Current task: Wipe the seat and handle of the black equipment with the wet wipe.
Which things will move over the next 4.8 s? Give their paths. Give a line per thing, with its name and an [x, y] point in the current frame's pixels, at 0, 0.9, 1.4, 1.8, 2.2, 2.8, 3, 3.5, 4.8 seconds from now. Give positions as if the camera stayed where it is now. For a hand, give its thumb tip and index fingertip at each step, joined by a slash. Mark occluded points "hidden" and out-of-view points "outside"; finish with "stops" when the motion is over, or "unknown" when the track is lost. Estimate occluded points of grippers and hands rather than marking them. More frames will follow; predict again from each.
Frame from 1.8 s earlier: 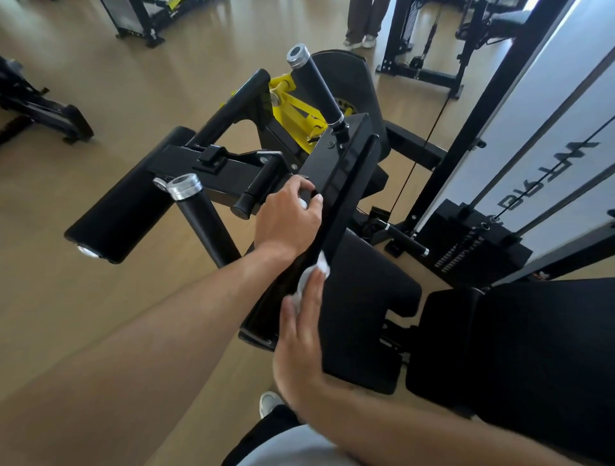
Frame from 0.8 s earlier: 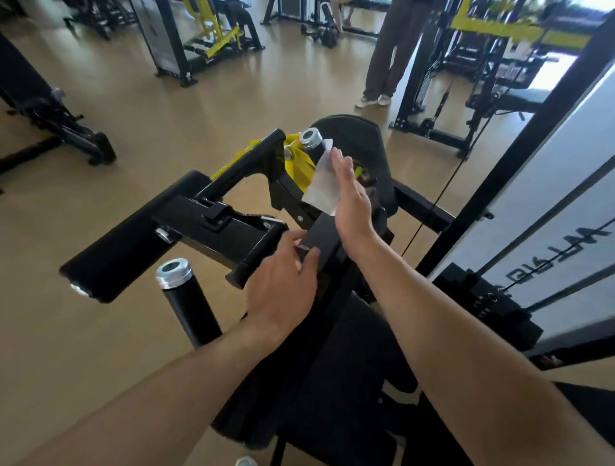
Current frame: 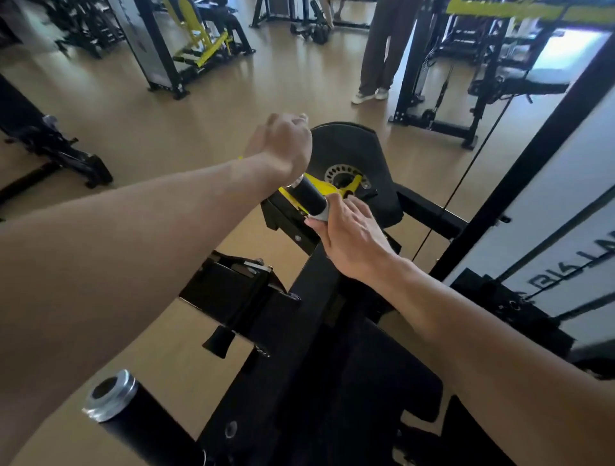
white wet wipe: [321, 213] [314, 211] [300, 199] [306, 211] [320, 231] [302, 222] [298, 215] [312, 230] outside
left hand: [295, 117]/[305, 139] [280, 115]/[294, 135] [281, 115]/[295, 134] [282, 112]/[295, 131] [283, 113]/[296, 133] [284, 113]/[297, 132] [282, 121]/[296, 135] [302, 107]/[301, 135] outside
right hand: [310, 218]/[325, 210] [304, 223]/[317, 193] [292, 197]/[305, 185] [301, 211]/[316, 201] [323, 227]/[334, 220] [296, 208]/[314, 201] [294, 208]/[313, 204] [314, 221]/[326, 213] outside

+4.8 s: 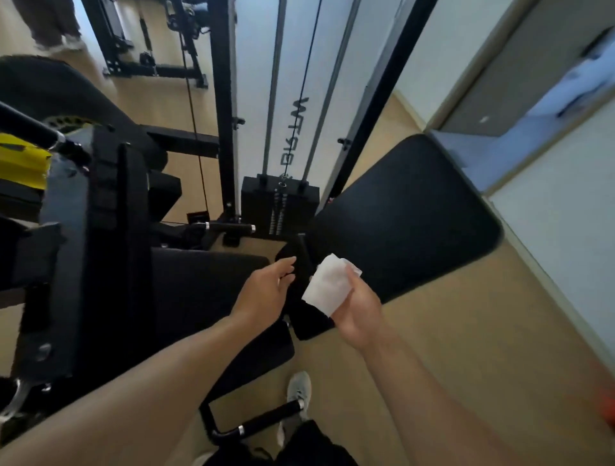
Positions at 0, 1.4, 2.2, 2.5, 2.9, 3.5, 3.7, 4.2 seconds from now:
white wet wipe: [330, 284] outside outside outside [76, 341] [39, 361] [39, 335] [43, 312]
left hand: [287, 277]/[292, 256] outside outside outside outside outside outside outside
right hand: [344, 267]/[327, 271] outside outside outside [53, 412]/[73, 407] outside/[14, 392] [11, 439]/[18, 351] [15, 408]/[40, 325]

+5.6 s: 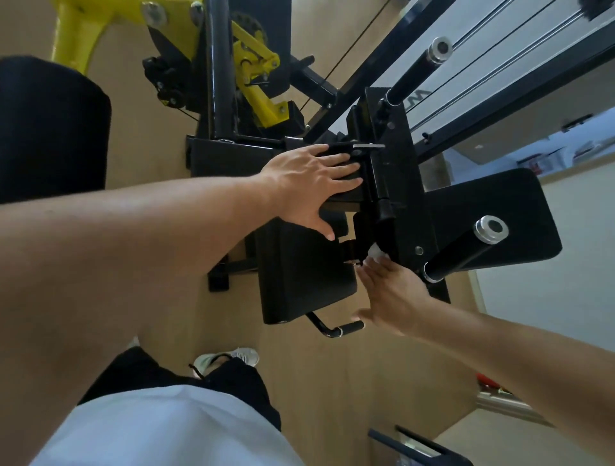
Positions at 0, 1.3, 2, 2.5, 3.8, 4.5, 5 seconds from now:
white wet wipe: [376, 253] [376, 252] [375, 243] [373, 277] [371, 269] [379, 201] [364, 55]
left hand: [338, 234]/[362, 172] [335, 230]/[362, 185] [335, 229]/[363, 185] [335, 228]/[362, 183] [332, 228]/[362, 185] [354, 165]/[353, 160] [345, 96]/[326, 120]
right hand: [353, 307]/[361, 258] [356, 300]/[359, 259] [359, 303]/[356, 255] [372, 343]/[359, 288] [368, 335]/[355, 275] [389, 201]/[364, 173] [374, 43]/[353, 29]

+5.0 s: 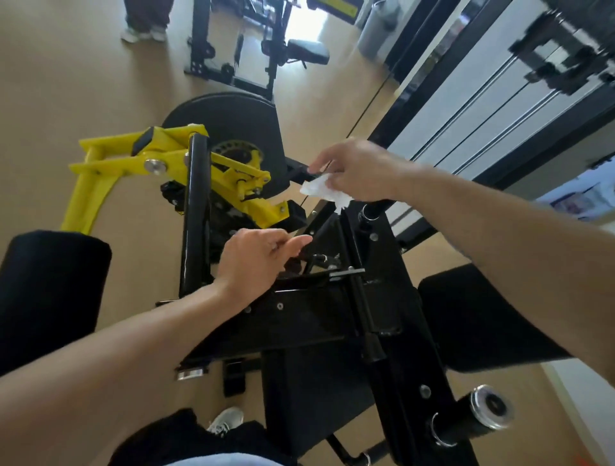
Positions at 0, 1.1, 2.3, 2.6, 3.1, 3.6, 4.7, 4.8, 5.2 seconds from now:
white wet wipe: [325, 190] [333, 245] [331, 223] [330, 227] [331, 230] [331, 226] [325, 224] [331, 236] [330, 236]
left hand: [307, 236]/[295, 254] [304, 250]/[295, 249] [247, 208]/[250, 180] [247, 216]/[251, 184] [247, 222]/[254, 185] stops
right hand: [333, 179]/[310, 170] [333, 281]/[319, 262] [322, 265]/[317, 231] [323, 267]/[318, 235] [325, 265]/[320, 236] [331, 257]/[318, 235] [311, 262]/[321, 237] [319, 276]/[321, 252] [317, 276]/[324, 248]

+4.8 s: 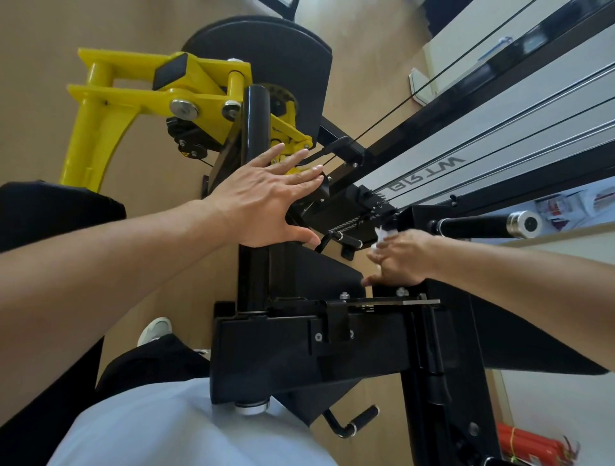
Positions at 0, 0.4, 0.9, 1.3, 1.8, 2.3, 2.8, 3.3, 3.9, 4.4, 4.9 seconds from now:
white wet wipe: [383, 237] [386, 239] [387, 234] [385, 242] [381, 226] [378, 273] [379, 275] [380, 277] [384, 286] [376, 275] [375, 244]
left hand: [323, 234]/[323, 169] [324, 233]/[322, 169] [323, 232]/[323, 168] [324, 230]/[322, 166] [325, 229]/[322, 168] [326, 228]/[321, 168] [325, 228]/[320, 167] [325, 229]/[320, 168] [325, 229]/[320, 169] [323, 227]/[318, 170] [326, 218]/[322, 171]
right hand: [366, 282]/[365, 250] [369, 285]/[371, 247] [369, 276]/[366, 235] [370, 281]/[360, 241] [360, 263]/[357, 219] [360, 284]/[358, 249] [369, 266]/[361, 231] [372, 270]/[363, 239] [362, 273]/[365, 240] [376, 282]/[357, 239] [391, 242]/[366, 195]

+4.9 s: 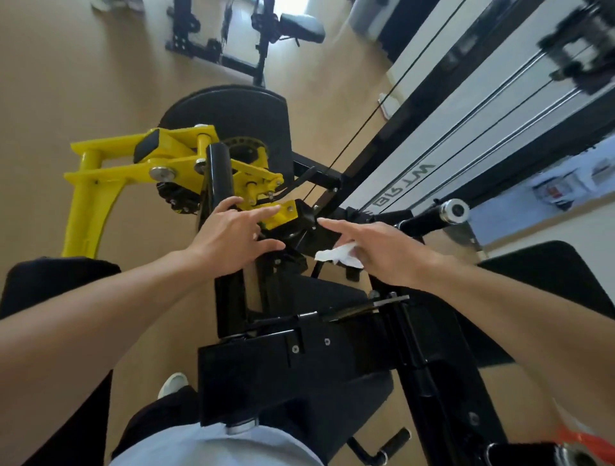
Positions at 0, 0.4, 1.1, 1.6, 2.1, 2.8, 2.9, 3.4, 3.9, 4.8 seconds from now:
white wet wipe: [340, 256] [488, 346] outside outside outside [590, 286] [576, 269] [604, 304] [605, 325] [605, 318]
left hand: [289, 240]/[282, 201] [484, 345]/[458, 294] outside outside outside [564, 301]/[558, 286] [560, 300]/[557, 285] [559, 303]/[551, 289] [553, 304]/[546, 292] [539, 307]/[531, 297]
right hand: [355, 251]/[322, 214] [489, 322]/[506, 270] outside outside outside [592, 296]/[595, 274] [581, 280]/[577, 259] outside/[595, 315] outside/[596, 325] [610, 318]/[602, 316]

